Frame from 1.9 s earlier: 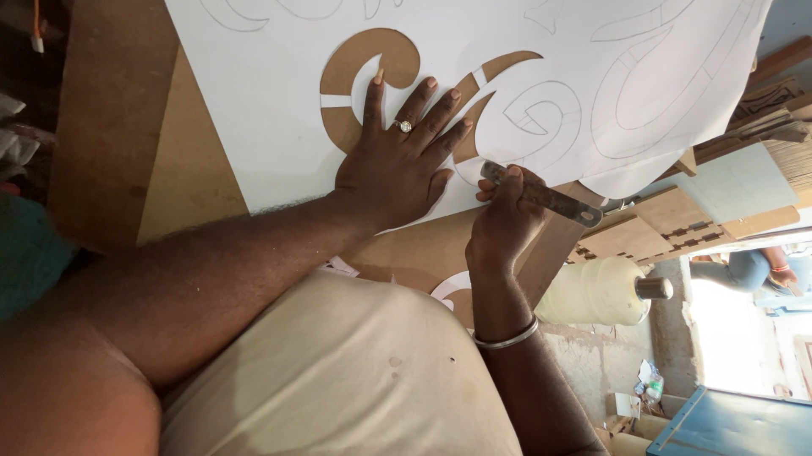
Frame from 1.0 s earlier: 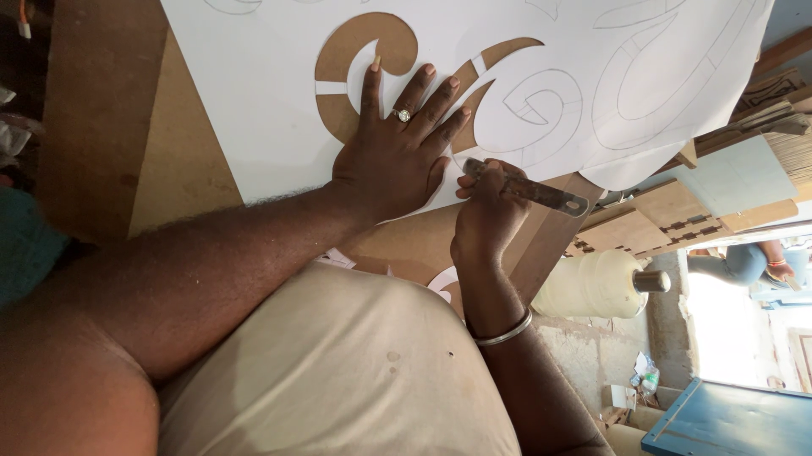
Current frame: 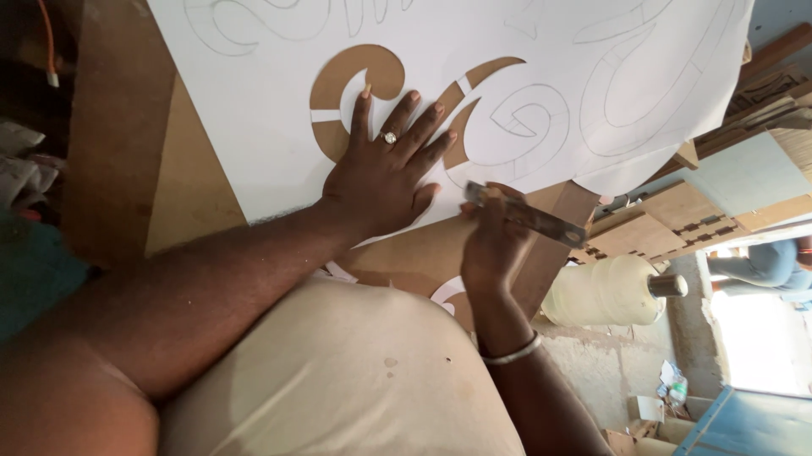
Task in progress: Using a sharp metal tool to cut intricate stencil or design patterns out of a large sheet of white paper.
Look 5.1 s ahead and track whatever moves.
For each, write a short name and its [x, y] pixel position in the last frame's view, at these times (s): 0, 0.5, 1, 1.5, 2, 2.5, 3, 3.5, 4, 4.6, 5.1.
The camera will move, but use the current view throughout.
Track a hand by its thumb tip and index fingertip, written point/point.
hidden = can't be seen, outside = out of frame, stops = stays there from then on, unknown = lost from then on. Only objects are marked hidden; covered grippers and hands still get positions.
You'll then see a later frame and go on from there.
flat metal cutting blade: [525, 215] [575, 216] [490, 255] [534, 186] [536, 165] [526, 166] [532, 179] [539, 172] [545, 158] [528, 165] [530, 176]
large white paper stencil sheet: [480, 46] [502, 45] [551, 58] stops
left hand: [435, 189]/[447, 132] [422, 217]/[443, 156] [374, 113]/[406, 41] [452, 175]/[458, 96] [451, 175]/[456, 97] [449, 176]/[457, 99] [449, 177]/[457, 98] [449, 179]/[456, 100] [449, 177]/[457, 100] [446, 177]/[456, 100] [447, 173]/[434, 82]
right hand: [491, 194]/[487, 189] [578, 184]/[586, 160] [492, 221]/[503, 190] [513, 167]/[499, 153] [509, 148]/[499, 147] [497, 156]/[485, 164] [499, 163]/[489, 164] [512, 153]/[502, 151] [516, 147]/[504, 151] [496, 162]/[486, 169] [499, 167]/[491, 173]

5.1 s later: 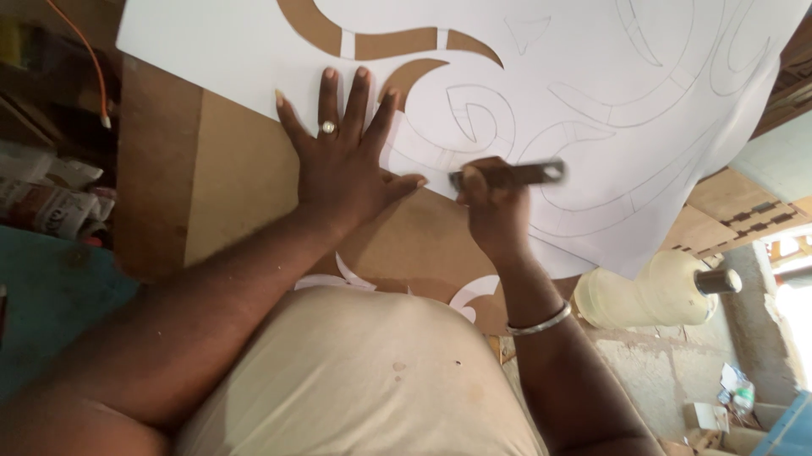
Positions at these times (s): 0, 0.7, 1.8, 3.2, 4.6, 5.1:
flat metal cutting blade: [507, 176] [504, 262] [519, 117] [509, 112] [503, 131] [503, 131]
large white paper stencil sheet: [513, 48] [560, 90] [570, 123] stops
left hand: [418, 183]/[391, 94] [409, 205]/[404, 114] [425, 179]/[427, 73] stops
right hand: [473, 170]/[467, 177] [506, 234]/[514, 211] [480, 115]/[475, 122] [474, 116]/[468, 127] [470, 138]/[466, 147] [470, 141]/[469, 152]

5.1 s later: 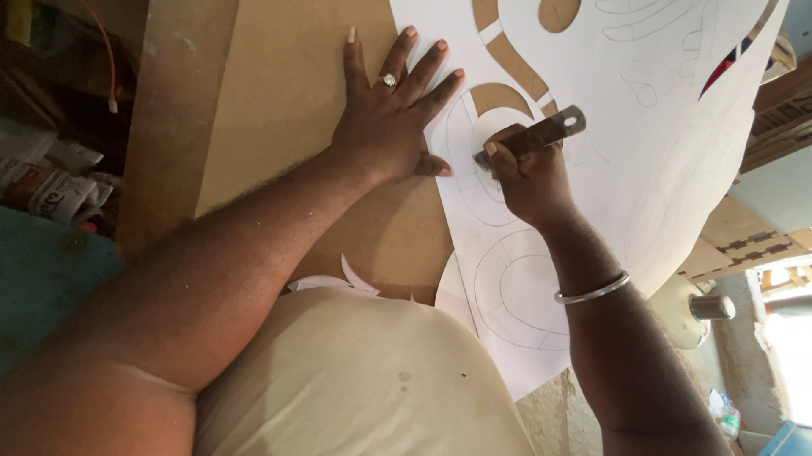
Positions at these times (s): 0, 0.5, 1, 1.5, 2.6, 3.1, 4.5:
flat metal cutting blade: [530, 138] [529, 145] [525, 149] [536, 114] [527, 104] [520, 108] [511, 126]
left hand: [448, 177]/[457, 75] [448, 177]/[459, 74] [446, 178]/[457, 77] [448, 178]/[444, 66] stops
right hand: [496, 146]/[494, 157] [496, 155]/[494, 165] [495, 164]/[492, 166] [494, 103]/[480, 112] [491, 96]/[481, 96] [484, 103]/[475, 111] [473, 132]/[469, 136]

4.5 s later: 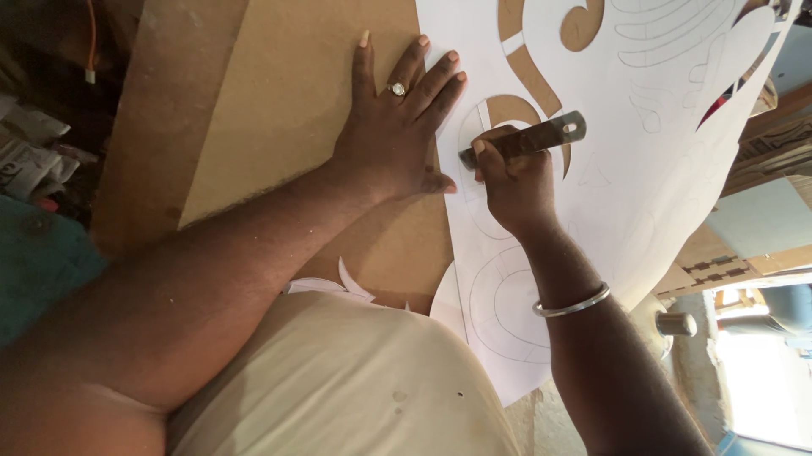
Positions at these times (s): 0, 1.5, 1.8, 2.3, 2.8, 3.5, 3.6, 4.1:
flat metal cutting blade: [523, 142] [558, 170] [555, 169] [531, 183] [527, 179] [520, 173] [521, 175] [528, 180]
right hand: [484, 145]/[479, 148] [518, 164]/[511, 163] [515, 163]/[508, 164] [492, 179]/[488, 176] [488, 175]/[483, 176] [482, 180]/[482, 189] [483, 180]/[482, 189] [488, 186]/[486, 191]

